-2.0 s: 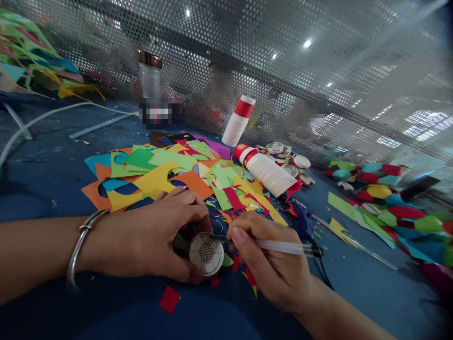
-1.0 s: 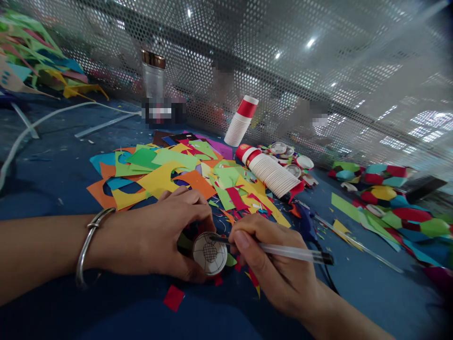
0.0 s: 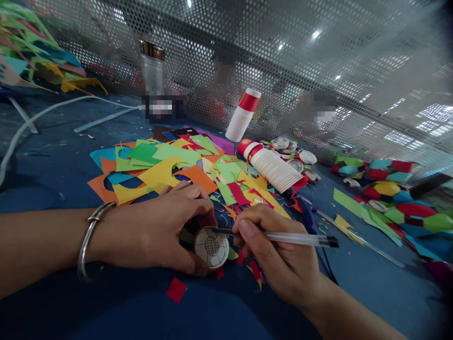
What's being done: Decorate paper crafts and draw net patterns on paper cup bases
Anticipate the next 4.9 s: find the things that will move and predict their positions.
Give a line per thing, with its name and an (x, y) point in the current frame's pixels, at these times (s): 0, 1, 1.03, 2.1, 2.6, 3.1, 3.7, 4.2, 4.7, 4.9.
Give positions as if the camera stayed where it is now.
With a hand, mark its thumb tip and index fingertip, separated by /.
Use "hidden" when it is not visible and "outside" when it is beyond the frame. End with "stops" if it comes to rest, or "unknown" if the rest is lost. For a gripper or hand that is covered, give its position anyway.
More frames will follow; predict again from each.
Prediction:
clear pen with black cap: (276, 237) (269, 244) (268, 243) (262, 246) (266, 239) (260, 240) (258, 240) (265, 236) (264, 239) (258, 243)
right hand: (241, 223)/(234, 235) (233, 233)/(229, 247) (232, 233)/(228, 247) (226, 236)/(220, 251) (233, 227)/(228, 246) (230, 229)/(223, 246) (226, 229)/(221, 247) (233, 226)/(228, 248) (233, 226)/(227, 248) (226, 230)/(221, 250)

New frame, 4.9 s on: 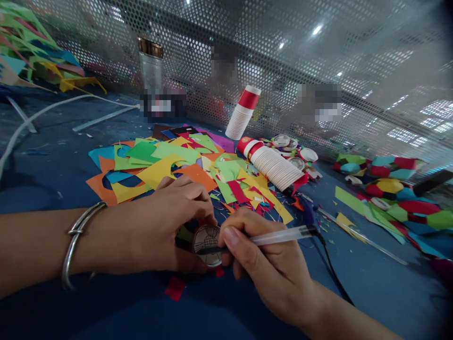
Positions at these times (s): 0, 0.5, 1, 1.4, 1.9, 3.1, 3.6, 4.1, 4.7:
clear pen with black cap: (258, 241) (265, 235) (258, 241) (265, 235) (263, 238) (303, 224) (303, 224) (277, 232) (264, 232)
paper cup turtle craft: (209, 246) (210, 247) (210, 246) (211, 246) (211, 246) (203, 248) (199, 251) (201, 250) (203, 249)
left hand: (213, 266)/(206, 238) (209, 266)/(208, 235) (213, 267)/(207, 238) (204, 265)/(209, 234) (208, 265)/(208, 237) (183, 252)/(217, 237) (201, 274)/(207, 214) unknown
right hand: (225, 228)/(220, 248) (235, 224)/(229, 245) (227, 229)/(222, 251) (235, 223)/(228, 244) (230, 225)/(225, 248) (269, 204)/(259, 221) (268, 205)/(257, 222) (241, 218)/(236, 236) (233, 222)/(230, 240)

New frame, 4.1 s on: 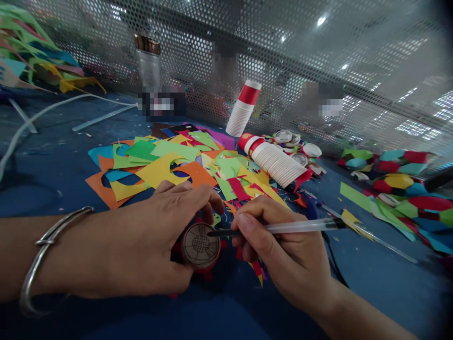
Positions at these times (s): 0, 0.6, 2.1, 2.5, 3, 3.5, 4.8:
clear pen with black cap: (276, 229) (263, 229) (257, 234) (272, 235) (272, 235) (272, 242) (271, 243)
right hand: (239, 215)/(234, 233) (230, 218)/(228, 237) (224, 225)/(219, 234) (234, 223)/(232, 240) (236, 220)/(232, 239) (234, 227)/(231, 244) (233, 227)/(228, 242)

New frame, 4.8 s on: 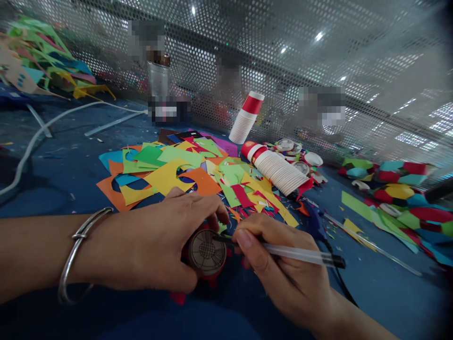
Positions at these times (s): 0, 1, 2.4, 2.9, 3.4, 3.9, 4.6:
clear pen with black cap: (278, 250) (273, 249) (273, 256) (266, 250) (270, 257) (274, 256) (266, 252)
right hand: (240, 234)/(235, 249) (237, 235)/(232, 249) (236, 239)/(228, 252) (231, 236)/(225, 247) (233, 241)/(227, 256) (234, 240)/(228, 253) (229, 239)/(224, 251)

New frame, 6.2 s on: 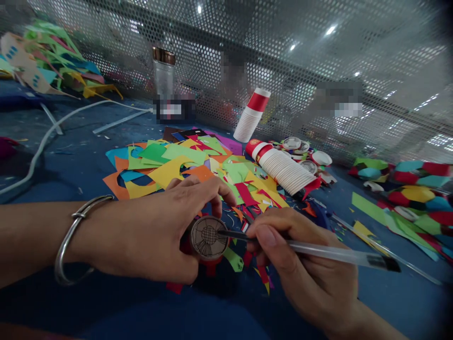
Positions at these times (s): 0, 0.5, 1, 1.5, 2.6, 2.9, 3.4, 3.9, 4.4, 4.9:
clear pen with black cap: (308, 248) (281, 243) (275, 246) (276, 250) (276, 260) (270, 256) (270, 261) (273, 266) (271, 263) (269, 263)
paper cup turtle craft: (210, 238) (209, 248) stops
left hand: (193, 258)/(222, 213) (195, 268)/(228, 224) (198, 272)/(227, 223) (196, 275)/(226, 224) (189, 269)/(225, 224) (191, 270)/(225, 225) stops
right hand: (256, 229)/(251, 242) (240, 230)/(237, 243) (237, 229)/(232, 239) (237, 233)/(232, 245) (233, 243)/(227, 252) (231, 241)/(225, 250) (228, 246)/(221, 252) (232, 251)/(225, 260) (227, 249)/(221, 256) (226, 246)/(219, 254)

